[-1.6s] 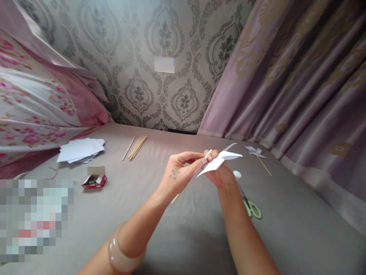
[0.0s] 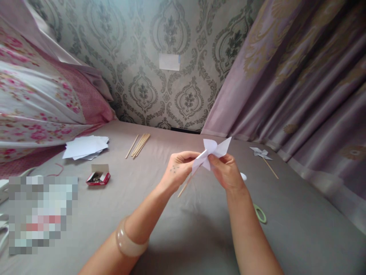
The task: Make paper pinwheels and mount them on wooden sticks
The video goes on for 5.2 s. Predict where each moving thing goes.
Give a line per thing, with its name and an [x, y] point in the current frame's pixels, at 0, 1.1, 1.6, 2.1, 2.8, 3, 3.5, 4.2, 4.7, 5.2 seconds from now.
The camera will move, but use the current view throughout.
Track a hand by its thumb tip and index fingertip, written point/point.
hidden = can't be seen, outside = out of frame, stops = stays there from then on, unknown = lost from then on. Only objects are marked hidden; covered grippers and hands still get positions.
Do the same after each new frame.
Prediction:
white paper pinwheel on wooden stick: [208, 154] [198, 156] [198, 156] [197, 158] [200, 152] [202, 151] [197, 150] [194, 148] [200, 152] [203, 155]
left hand: [207, 161]/[207, 158] [197, 161]/[196, 156] [196, 162]/[196, 160] [196, 164]/[195, 163] [186, 187]/[185, 188] [187, 186]/[185, 189] [188, 188]/[182, 197] [188, 187]/[182, 195] [189, 190]/[183, 198] [189, 191]/[185, 197]
right hand: [209, 157]/[208, 153] [196, 158]/[198, 157] [197, 159]/[199, 161] [195, 160]/[198, 163] [203, 152]/[201, 153] [203, 151]/[201, 151] [222, 153]/[216, 136] [218, 166]/[211, 149] [222, 159]/[218, 140] [224, 157]/[221, 137]

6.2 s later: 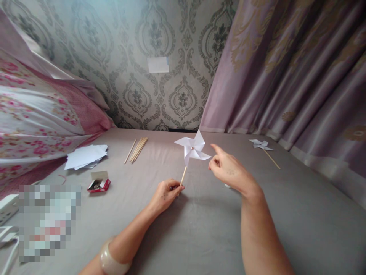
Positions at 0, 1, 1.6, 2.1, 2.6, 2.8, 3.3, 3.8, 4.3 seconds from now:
white paper pinwheel on wooden stick: [192, 149] [193, 149] [175, 140] [155, 141] [154, 142] [160, 140] [235, 110] [256, 135] [249, 139]
left hand: [185, 187]/[182, 195] [185, 187]/[182, 194] [183, 180]/[182, 184] [177, 173]/[176, 175] [176, 174]/[177, 177] [178, 174]/[180, 176] [173, 170]/[173, 173] [174, 177]/[173, 179] [173, 177]/[172, 178]
right hand: [212, 165]/[204, 154] [213, 157]/[215, 134] [190, 185]/[188, 189] [173, 181]/[175, 186] [173, 179]/[174, 185] [176, 179]/[178, 184] [234, 159]/[233, 161] [257, 168]/[256, 169] [253, 166]/[253, 167]

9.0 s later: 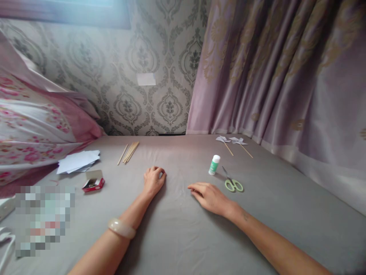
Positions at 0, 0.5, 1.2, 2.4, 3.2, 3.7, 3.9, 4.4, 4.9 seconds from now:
white paper square: hidden hidden hidden hidden [147, 144] [167, 175] stops
green and white glue stick: [214, 165] [214, 165] [214, 165] [214, 165] [214, 165] [214, 165] [217, 163] [139, 156] [118, 167]
left hand: [164, 174]/[165, 174] [158, 191]/[164, 190] [84, 172]/[85, 174] [83, 165]/[81, 167] [139, 155]/[141, 153] [205, 168]/[203, 163] [223, 172]/[217, 166] [148, 158]/[145, 161] [125, 171]/[119, 171]
right hand: [194, 191]/[187, 190] [188, 197]/[184, 196] [189, 200]/[185, 197] [188, 196]/[183, 197] [189, 194]/[183, 195] [191, 193]/[185, 195] [195, 197]/[188, 197] [190, 195]/[185, 197] [189, 196]/[186, 197]

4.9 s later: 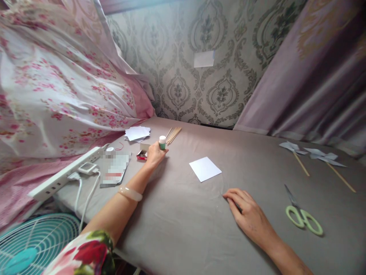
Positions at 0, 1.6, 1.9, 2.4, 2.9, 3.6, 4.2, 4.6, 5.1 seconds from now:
white paper square: [205, 169] [207, 167] [209, 168] [214, 156] [214, 154] [239, 173] [246, 170] [237, 169] [222, 155]
green-handled scissors: [300, 212] [301, 208] [293, 205] [284, 192] [283, 177] [266, 182] [274, 181] [264, 180] [256, 182]
left hand: [167, 150]/[162, 148] [199, 165]/[195, 160] [199, 162]/[196, 162] [204, 155]/[198, 155] [204, 154]/[199, 153] [225, 170]/[219, 170] [227, 165]/[231, 174] [236, 181]/[230, 184] [224, 166]/[217, 167]
right hand: [228, 200]/[223, 199] [308, 210]/[311, 219] [292, 210]/[304, 225] [282, 195]/[287, 204] [276, 183]/[274, 183] [252, 183]/[254, 187] [254, 179]/[258, 181] [247, 177]/[253, 182] [254, 182]/[244, 192]

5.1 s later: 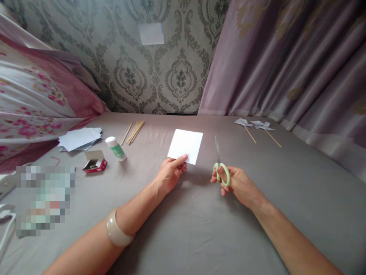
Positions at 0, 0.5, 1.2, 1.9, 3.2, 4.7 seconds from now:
white paper square: [185, 146] [182, 140] [194, 139] [196, 141] [194, 140] [197, 142]
green-handled scissors: [220, 165] [222, 169] [212, 177] [212, 178] [211, 176] [211, 175]
left hand: [190, 157]/[185, 159] [188, 150]/[183, 152] [198, 150]/[195, 150] [198, 152]/[196, 152] [197, 150]/[195, 152] [200, 153]/[197, 156]
right hand: [218, 167]/[212, 177] [213, 176]/[218, 182] [205, 181]/[208, 196] [204, 183]/[209, 195] [203, 181]/[212, 194] [202, 181]/[213, 193]

